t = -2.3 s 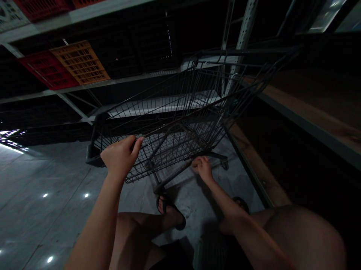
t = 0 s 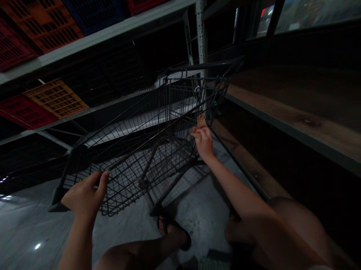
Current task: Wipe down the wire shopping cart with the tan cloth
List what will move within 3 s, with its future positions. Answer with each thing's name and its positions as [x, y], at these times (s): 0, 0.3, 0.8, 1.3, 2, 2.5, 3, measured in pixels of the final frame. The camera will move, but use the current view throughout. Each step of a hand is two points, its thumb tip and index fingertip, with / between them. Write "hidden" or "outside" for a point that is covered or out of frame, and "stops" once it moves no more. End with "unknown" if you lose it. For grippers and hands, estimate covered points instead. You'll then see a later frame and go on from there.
tan cloth: [199, 126] [185, 161] [212, 103] [190, 162] [213, 102] [194, 162] [205, 124]
right hand: [198, 137]/[194, 132] [188, 167]/[185, 167] [216, 104]/[214, 97] [191, 163]/[191, 162] [216, 105]/[214, 98] [193, 155]/[194, 157] [195, 133]/[197, 128]

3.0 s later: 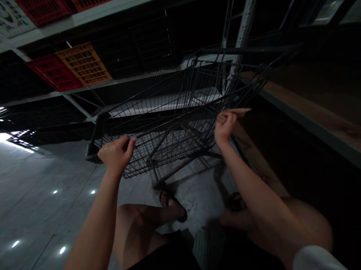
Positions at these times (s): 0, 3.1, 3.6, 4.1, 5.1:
wire shopping cart: [175, 116] [180, 121] [181, 116] [165, 125] [166, 136]
tan cloth: [232, 114] [211, 153] [181, 160] [177, 158] [189, 129]
left hand: [132, 139]/[126, 147] [150, 131]/[144, 140] [155, 128]/[149, 135] [156, 139]/[159, 140] [127, 158]/[137, 170]
right hand: [219, 121]/[222, 116] [200, 153]/[208, 144] [178, 160]/[178, 151] [174, 161]/[180, 144] [203, 122]/[194, 117]

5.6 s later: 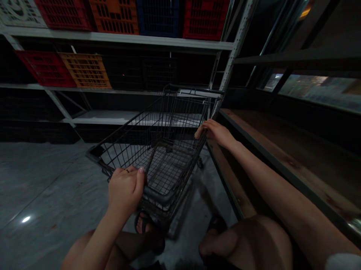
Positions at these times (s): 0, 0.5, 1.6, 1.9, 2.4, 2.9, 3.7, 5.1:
wire shopping cart: [166, 146] [158, 141] [162, 147] [163, 149] [161, 146] [165, 146] [184, 146] [183, 144]
tan cloth: [186, 148] [191, 152] [137, 178] [127, 171] [138, 184] [90, 188] [163, 184] [161, 191]
left hand: [142, 169]/[142, 186] [163, 164]/[165, 153] [178, 189]/[176, 177] [134, 167]/[134, 164] [173, 187]/[172, 181] [127, 158]/[130, 159] [150, 174]/[155, 166] [152, 180]/[166, 167]

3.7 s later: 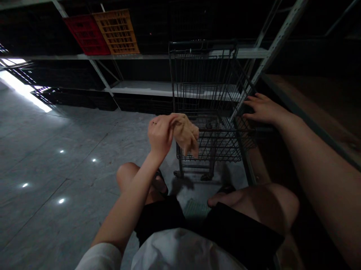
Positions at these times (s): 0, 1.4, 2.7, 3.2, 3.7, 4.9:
wire shopping cart: [209, 113] [207, 111] [200, 106] [199, 107] [197, 105] [194, 107]
tan cloth: [186, 133] [184, 138] [191, 143] [194, 144] [208, 140] hidden
left hand: [175, 124]/[180, 119] [177, 128]/[189, 121] [193, 153]/[203, 147] [197, 156]/[206, 151] [214, 151]/[226, 148] unknown
right hand: [243, 115]/[243, 103] [245, 113]/[244, 114] [224, 109]/[224, 111] [223, 110]/[221, 112] [222, 109]/[219, 112] [218, 109]/[219, 112]

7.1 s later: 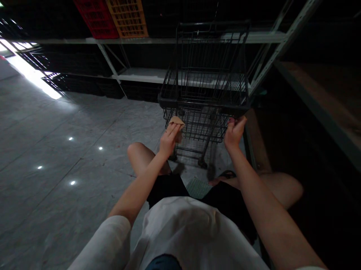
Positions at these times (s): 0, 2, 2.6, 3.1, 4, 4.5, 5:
tan cloth: [177, 124] [166, 119] [166, 113] [180, 134] [212, 131] [179, 125] [222, 126]
left hand: [172, 133]/[179, 124] [163, 117]/[163, 113] [164, 115]/[155, 105] [190, 137]/[197, 130] [208, 146]/[219, 152] [173, 133]/[182, 132] [213, 141]/[222, 148]
right hand: [231, 119]/[235, 114] [227, 125]/[234, 117] [226, 125]/[233, 117] [224, 124]/[231, 117] [223, 124]/[229, 117] [221, 125]/[227, 116] [234, 118]/[228, 120]

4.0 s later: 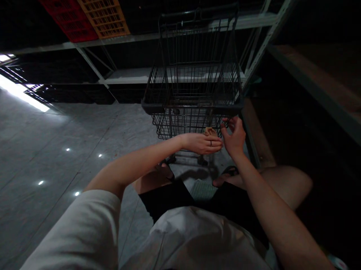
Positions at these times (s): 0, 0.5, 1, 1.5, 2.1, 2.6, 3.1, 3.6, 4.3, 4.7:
wire shopping cart: [195, 89] [195, 89] [194, 87] [195, 88] [196, 87] [208, 90] [222, 83] [234, 85] [247, 87] [252, 93]
tan cloth: [210, 134] [174, 131] [221, 127] [168, 138] [200, 142] [151, 120] [207, 114] [228, 89] [239, 97] [285, 121]
left hand: [208, 151]/[220, 157] [168, 141]/[178, 138] [212, 145]/[223, 151] [165, 146]/[173, 147] [192, 152]/[195, 156] [156, 129]/[165, 122] [207, 129]/[209, 115] [222, 98]/[226, 80] [238, 108]/[243, 86] [278, 133]/[299, 121]
right hand: [221, 125]/[226, 117] [219, 126]/[225, 116] [232, 119]/[226, 120] [219, 125]/[224, 119] [222, 125]/[225, 116] [242, 119]/[247, 113] [238, 101]/[231, 91] [257, 104]/[251, 98] [286, 127]/[278, 121] [323, 141]/[308, 134]

